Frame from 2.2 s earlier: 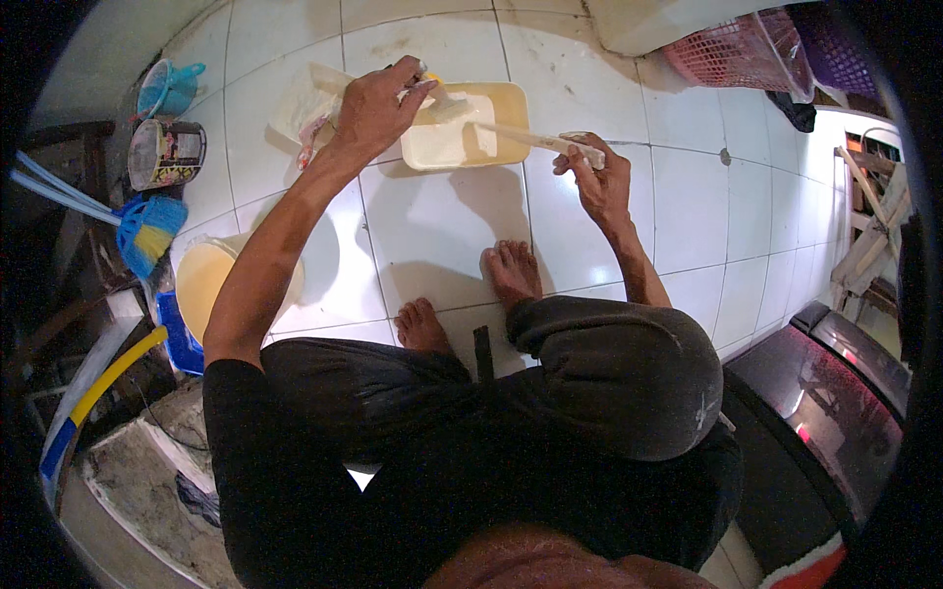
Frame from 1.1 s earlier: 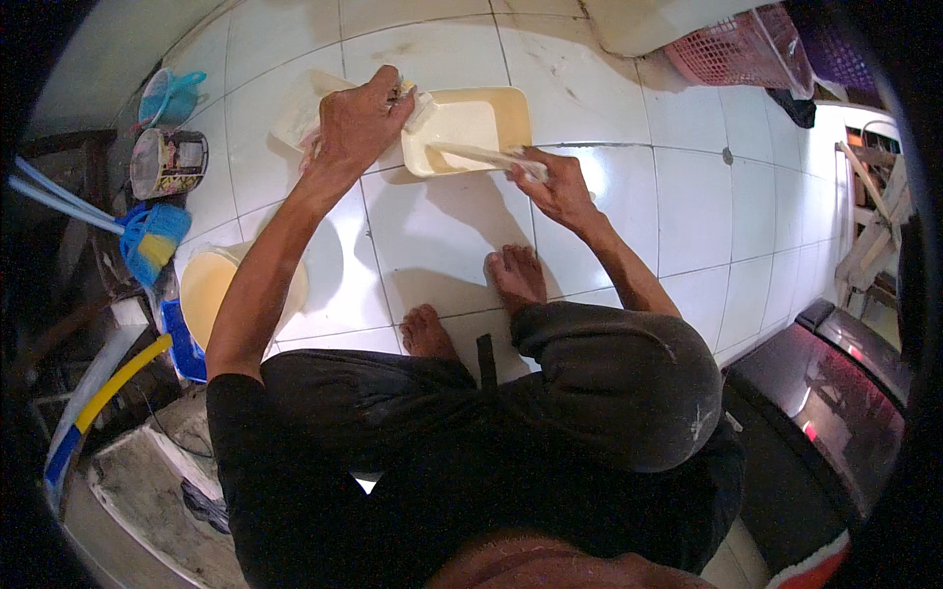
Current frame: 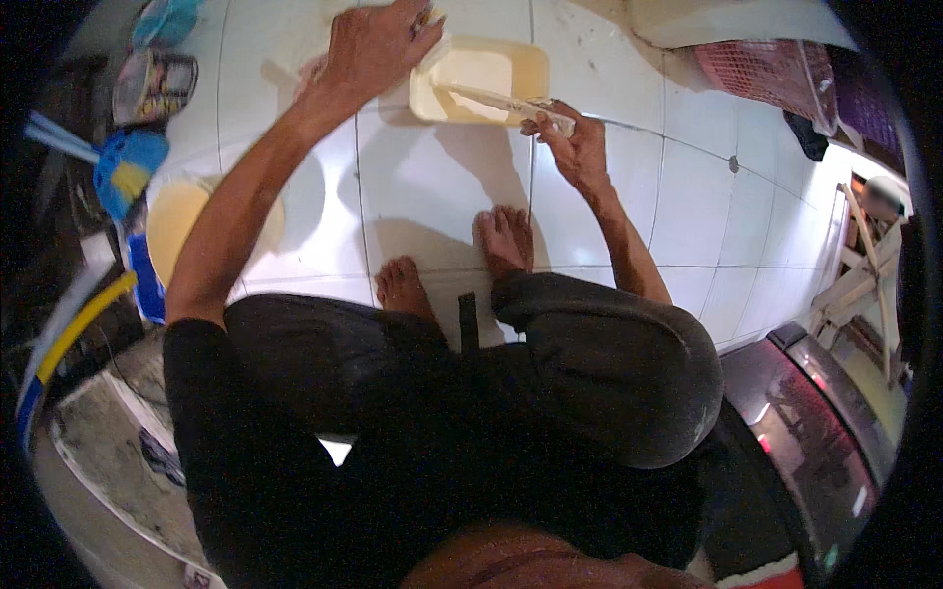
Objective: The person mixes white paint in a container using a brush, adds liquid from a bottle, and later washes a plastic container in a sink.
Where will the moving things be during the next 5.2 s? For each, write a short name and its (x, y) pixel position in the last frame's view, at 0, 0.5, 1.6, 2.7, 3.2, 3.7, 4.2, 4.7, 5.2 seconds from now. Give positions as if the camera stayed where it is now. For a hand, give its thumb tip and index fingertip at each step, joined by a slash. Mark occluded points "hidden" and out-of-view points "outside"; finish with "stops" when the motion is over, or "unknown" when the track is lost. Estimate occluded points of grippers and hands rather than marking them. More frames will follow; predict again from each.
paint-covered stirring stick: (507, 103) (531, 120) (545, 93) (523, 122) (535, 120) (552, 111) (563, 108) (559, 91) (553, 92)
left hand: (439, 27)/(408, 20) (444, 9)/(415, 5) outside outside outside/(398, 5) outside/(400, 2) outside (427, 1)/(397, 4) (428, 10)/(399, 12)
right hand: (537, 117)/(534, 108) (556, 126)/(554, 116) (562, 111)/(569, 97) (545, 131)/(550, 114) (559, 132)/(561, 114) (575, 124)/(575, 111) (580, 117)/(581, 106) (580, 107)/(585, 94) (573, 108)/(578, 91)

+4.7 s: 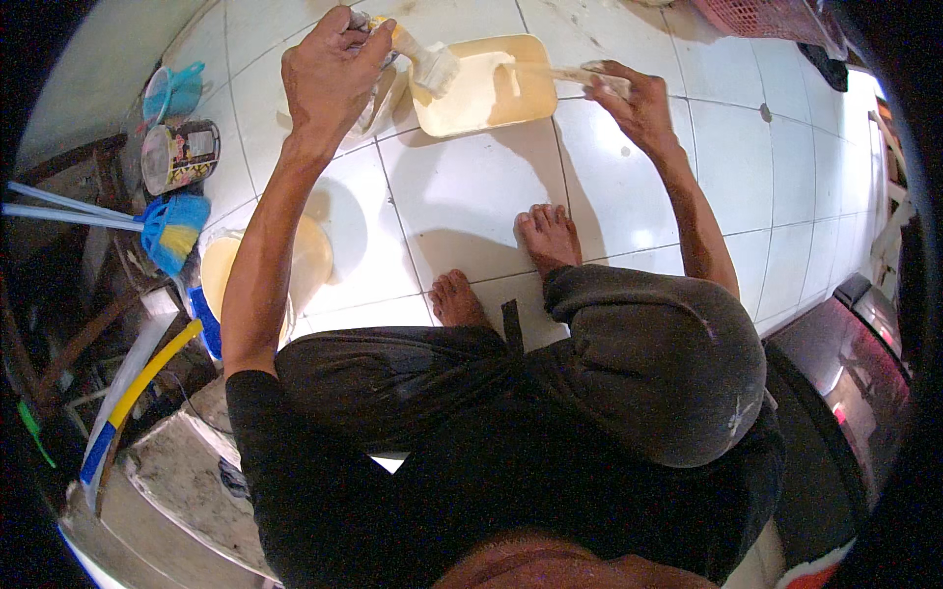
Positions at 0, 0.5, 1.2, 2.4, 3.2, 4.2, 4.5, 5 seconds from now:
paint-covered stirring stick: (564, 75) (556, 79) (543, 68) (558, 94) (552, 108) (552, 77) (554, 88) (565, 76)
left hand: (393, 26)/(368, 37) (401, 33)/(376, 43) (409, 38)/(385, 39) (401, 35)/(377, 41) (407, 32)/(380, 37) (448, 22)/(428, 15) (427, 26)/(404, 21) (402, 27)/(375, 34)
right hand: (589, 87)/(593, 72) (580, 91)/(582, 71) (563, 79)/(567, 61) (582, 105)/(578, 92) (579, 110)/(579, 97) (587, 76)/(583, 69) (587, 85)/(594, 76) (587, 88)/(588, 67)

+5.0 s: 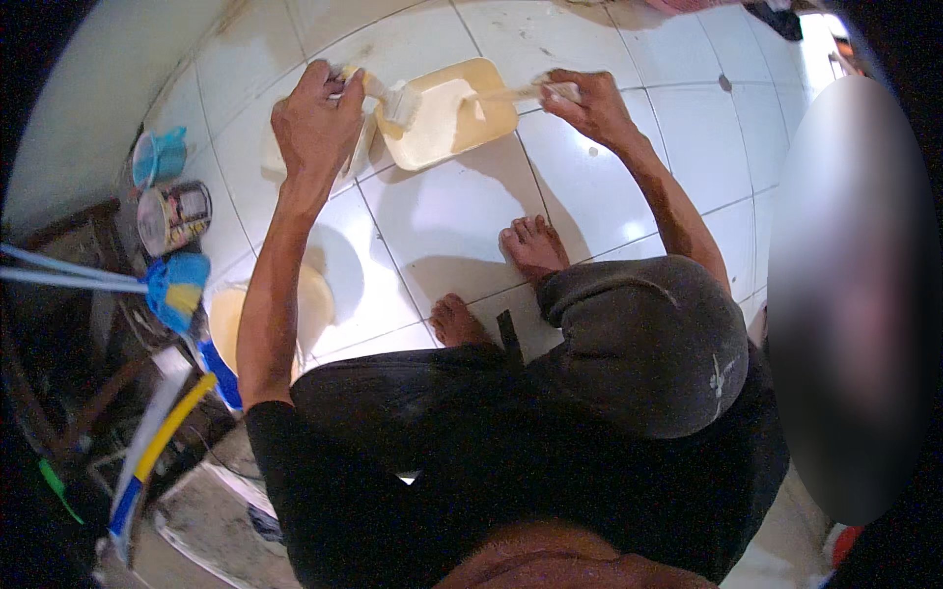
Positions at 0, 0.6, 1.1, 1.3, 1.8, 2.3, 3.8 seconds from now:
paint-covered stirring stick: (520, 93) (482, 111) (486, 128) (513, 92) (497, 91) (480, 105) (481, 101)
right hand: (541, 100)/(540, 79) (502, 123)/(501, 101) (513, 132)/(507, 107) (540, 102)/(535, 84) (531, 99)/(529, 85) (510, 110)/(511, 92) (506, 112)/(503, 88)

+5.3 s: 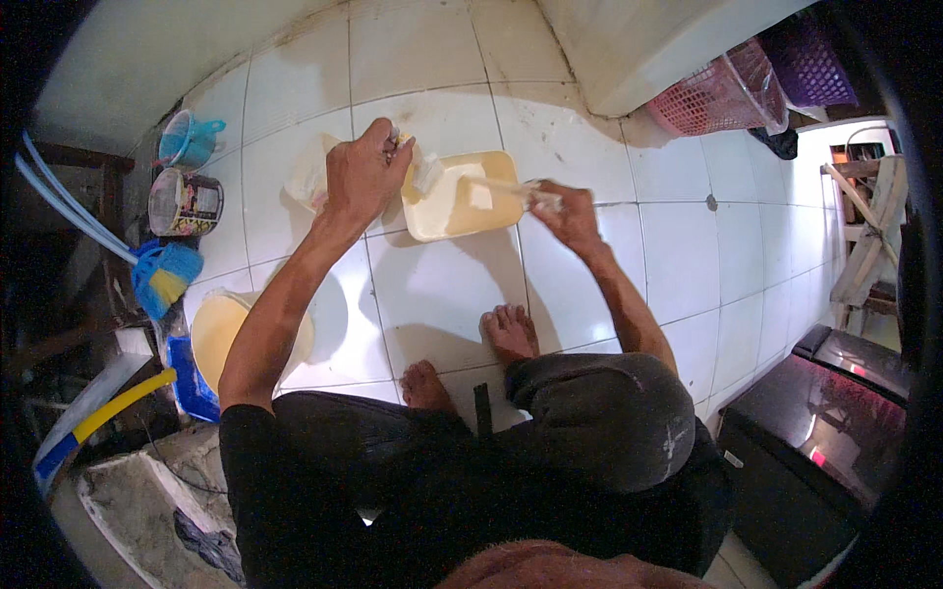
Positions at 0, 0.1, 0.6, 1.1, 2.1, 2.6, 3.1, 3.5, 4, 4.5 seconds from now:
yellow-handled paintbrush: (420, 162) (417, 160) (417, 164) (419, 163) (415, 166) (412, 180) (406, 172) (415, 165) (416, 165) (418, 173)
paint-covered stirring stick: (511, 188) (480, 208) (480, 227) (498, 221) (498, 205) (489, 225) (471, 226) (481, 205) (495, 216) (511, 215)
right hand: (530, 206)/(531, 188) (511, 228)/(512, 207) (504, 240)/(504, 219) (525, 226)/(527, 213) (495, 198)/(499, 177) (492, 212)/(493, 191) (496, 225)/(499, 207) (498, 213)/(502, 195) (508, 222)/(509, 201) (528, 212)/(528, 203)

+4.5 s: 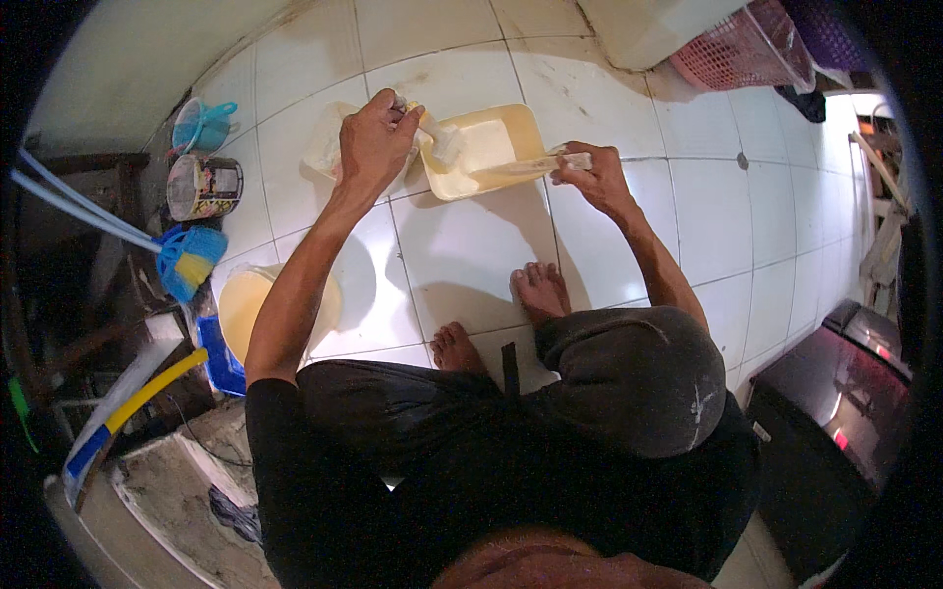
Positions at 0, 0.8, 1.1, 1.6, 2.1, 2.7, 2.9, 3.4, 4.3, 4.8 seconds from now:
yellow-handled paintbrush: (435, 131) (394, 138) (394, 138) (394, 138) (394, 138) (394, 138) (394, 138) hidden hidden hidden
paint-covered stirring stick: (532, 166) (512, 148) (493, 159) (493, 159) (493, 159) (493, 159) (493, 159) hidden hidden hidden
white plastic container with used brushes: (330, 141) (330, 141) (336, 165) (322, 167) (296, 140) (32, 228) hidden hidden hidden hidden
left hand: (422, 110)/(403, 113) (322, 116)/(305, 139) (317, 168)/(324, 180) (322, 169)/(327, 178) (296, 185)/(284, 182) (103, 274)/(108, 286) unknown
right hand: (553, 166)/(553, 158) (555, 128)/(553, 131) (591, 187)/(582, 185) (570, 214)/(565, 210) (576, 235)/(574, 235) (715, 312)/(725, 296) (762, 466)/(762, 459) (856, 391)/(851, 373) unknown

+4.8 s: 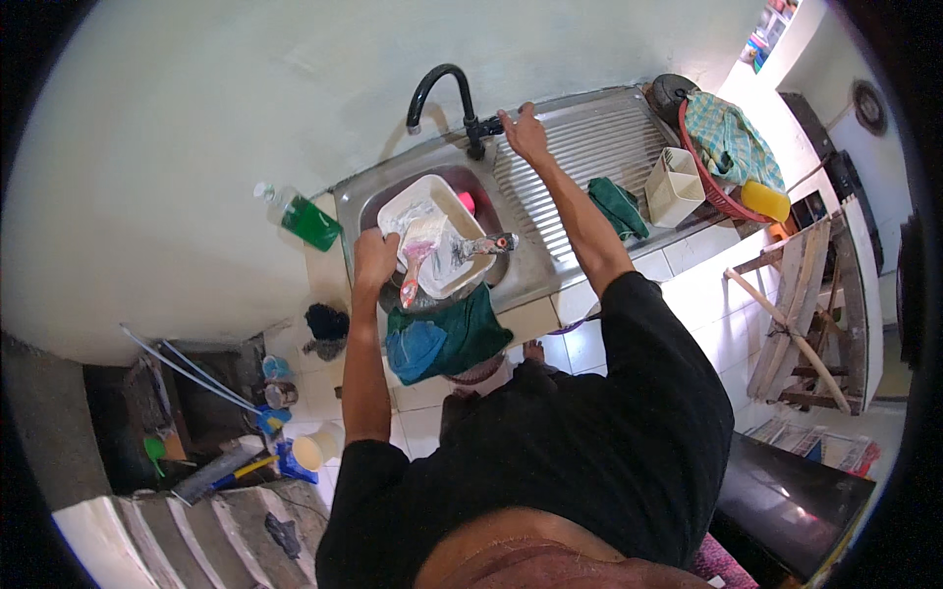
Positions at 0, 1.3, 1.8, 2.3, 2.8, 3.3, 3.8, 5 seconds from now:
white plastic container with used brushes: (436, 237) (448, 192) (450, 192) (446, 194) (443, 191) (441, 191) stops
left hand: (397, 232)/(385, 246) (408, 198)/(400, 213) (411, 198)/(402, 215) (409, 205)/(400, 217) (406, 201)/(397, 214) (399, 204)/(396, 217) (391, 197)/(417, 196) (399, 208)/(414, 198)
right hand: (498, 114)/(524, 112) (491, 119)/(497, 126) (494, 123)/(501, 121) (492, 124)/(500, 123) (512, 153)/(506, 148) (478, 183)/(474, 183) (472, 187)/(471, 181) (486, 105)/(496, 104)

